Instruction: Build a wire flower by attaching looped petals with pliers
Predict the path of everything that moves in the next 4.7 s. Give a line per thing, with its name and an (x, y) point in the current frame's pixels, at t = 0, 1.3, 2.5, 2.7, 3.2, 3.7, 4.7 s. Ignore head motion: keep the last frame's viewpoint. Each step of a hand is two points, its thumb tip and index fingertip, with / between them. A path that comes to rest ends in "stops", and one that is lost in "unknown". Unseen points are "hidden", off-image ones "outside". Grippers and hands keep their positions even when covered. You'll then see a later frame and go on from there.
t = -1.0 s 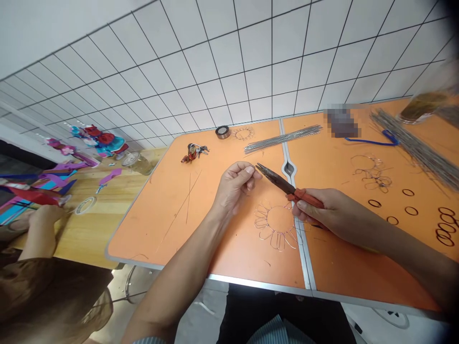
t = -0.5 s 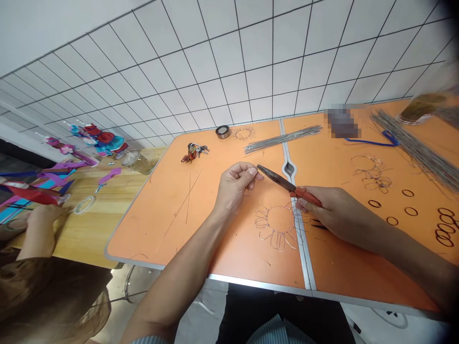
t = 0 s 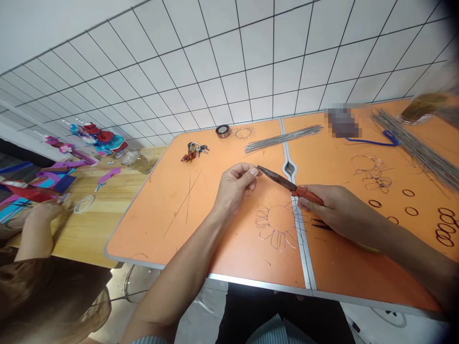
red-handled pliers: (296, 189) (299, 191) (298, 200) (297, 200) (299, 198) (320, 174) (297, 190)
right hand: (296, 196)/(303, 207) (299, 201)/(302, 208) (295, 204)/(299, 219) (293, 204)/(297, 218) (297, 205)/(300, 219) (322, 178)/(327, 185) (292, 201)/(297, 210)

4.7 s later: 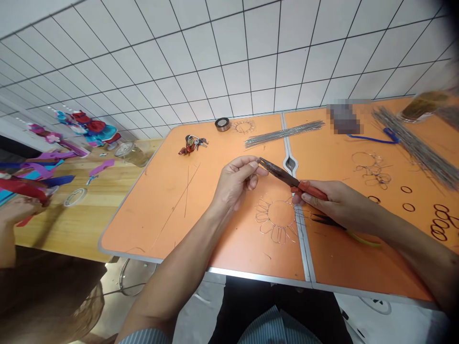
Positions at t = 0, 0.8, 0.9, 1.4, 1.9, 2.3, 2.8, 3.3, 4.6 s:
left hand: (261, 161)/(258, 162) (263, 164)/(259, 165) (263, 165)/(259, 166) (263, 167)/(260, 170) (261, 170)/(261, 173) (259, 163)/(256, 167) (258, 166)/(253, 169) (263, 169)/(257, 171) (262, 168)/(257, 172)
right hand: (295, 196)/(299, 205) (295, 198)/(299, 203) (296, 198)/(300, 203) (294, 195)/(309, 205) (296, 190)/(313, 203) (298, 188)/(300, 199) (299, 188)/(303, 200) (299, 189)/(304, 201) (297, 190)/(299, 201)

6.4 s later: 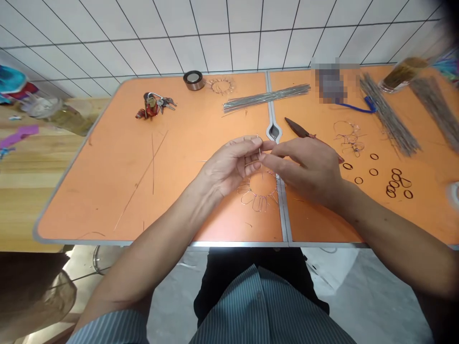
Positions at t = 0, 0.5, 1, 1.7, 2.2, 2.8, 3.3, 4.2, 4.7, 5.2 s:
wire flower with looped petals: (261, 189) (261, 189) (261, 189) (265, 177) (265, 174) (269, 174) (269, 176) (270, 180) (271, 182) (271, 185)
small wire petal piece: (260, 153) (269, 152) (279, 149) (275, 163) (274, 153) (281, 153) (278, 154) stops
left hand: (262, 139)/(257, 145) (261, 134)/(258, 149) (247, 173)/(245, 172) (269, 148)/(263, 155) (263, 161)/(263, 155) (267, 162)/(266, 157) (268, 161)/(268, 158) (273, 157)/(268, 165) (270, 165)/(274, 162) (281, 159)/(274, 165)
right hand: (273, 161)/(258, 163) (268, 154)/(271, 158) (282, 148)/(284, 147) (274, 164)/(278, 168) (279, 157)/(283, 156) (287, 143)/(294, 146) (286, 150)/(287, 152) (283, 152)/(285, 157) (282, 151)/(286, 152) (281, 148)/(284, 147)

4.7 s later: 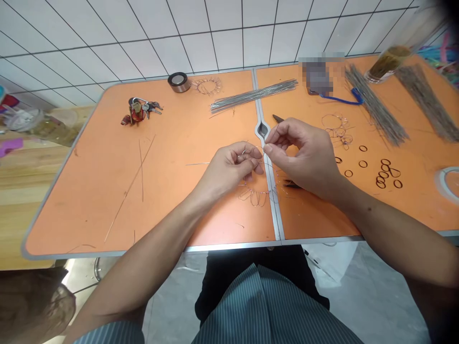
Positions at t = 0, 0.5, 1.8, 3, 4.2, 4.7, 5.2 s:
yellow-handled pliers: (292, 184) (292, 184) (292, 184) (311, 188) (285, 153) (278, 155) (277, 156)
wire flower with looped petals: (261, 181) (261, 183) (260, 193) (249, 167) (245, 180) (243, 183) (244, 187)
small wire petal piece: (262, 153) (263, 153) (261, 155) (233, 142) (238, 147) (239, 150) (240, 152)
left hand: (258, 164)/(261, 160) (267, 157)/(262, 163) (276, 163)/(266, 164) (235, 128)/(228, 135) (243, 140)/(237, 146) (242, 142)/(239, 150) (244, 145)/(238, 154)
right hand: (268, 149)/(270, 149) (267, 145)/(269, 145) (260, 150)/(263, 151) (313, 191)/(314, 185) (278, 158)/(301, 160) (269, 160)/(296, 159) (269, 161)/(294, 161)

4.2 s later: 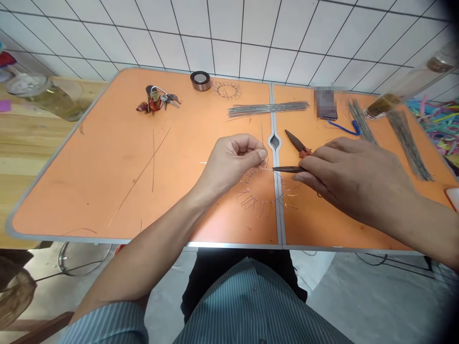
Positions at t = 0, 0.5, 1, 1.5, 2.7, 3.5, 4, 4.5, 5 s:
yellow-handled pliers: (301, 170) (295, 170) (293, 172) stops
right hand: (297, 173)/(310, 177) (289, 174)/(307, 176) (289, 175)/(305, 177) (288, 176)/(307, 178) (287, 175)/(303, 179) (289, 174)/(305, 177) (287, 174)/(302, 178) stops

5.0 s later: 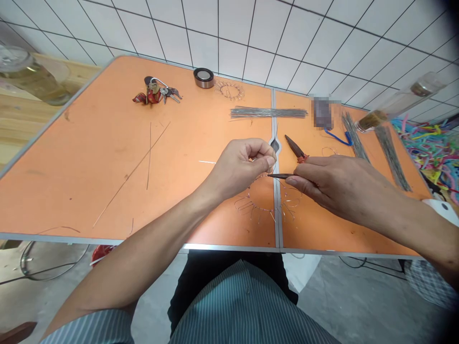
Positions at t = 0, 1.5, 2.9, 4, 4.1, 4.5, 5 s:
yellow-handled pliers: (293, 177) (306, 200) stops
wire flower with looped petals: (267, 195) (268, 193) (278, 188) stops
small wire petal piece: (272, 166) (274, 160) (283, 159) (279, 160) stops
left hand: (275, 162)/(271, 167) (285, 161)/(271, 163) (285, 169)/(271, 171) (283, 172)/(269, 178) (284, 172)/(270, 178) (283, 172)/(271, 175) (287, 177)/(275, 181)
right hand: (290, 180)/(309, 188) (289, 155)/(283, 157) (283, 149)/(291, 153) (281, 157)/(283, 163) (282, 155)/(284, 162) (278, 154)/(283, 159) (275, 158)/(282, 163)

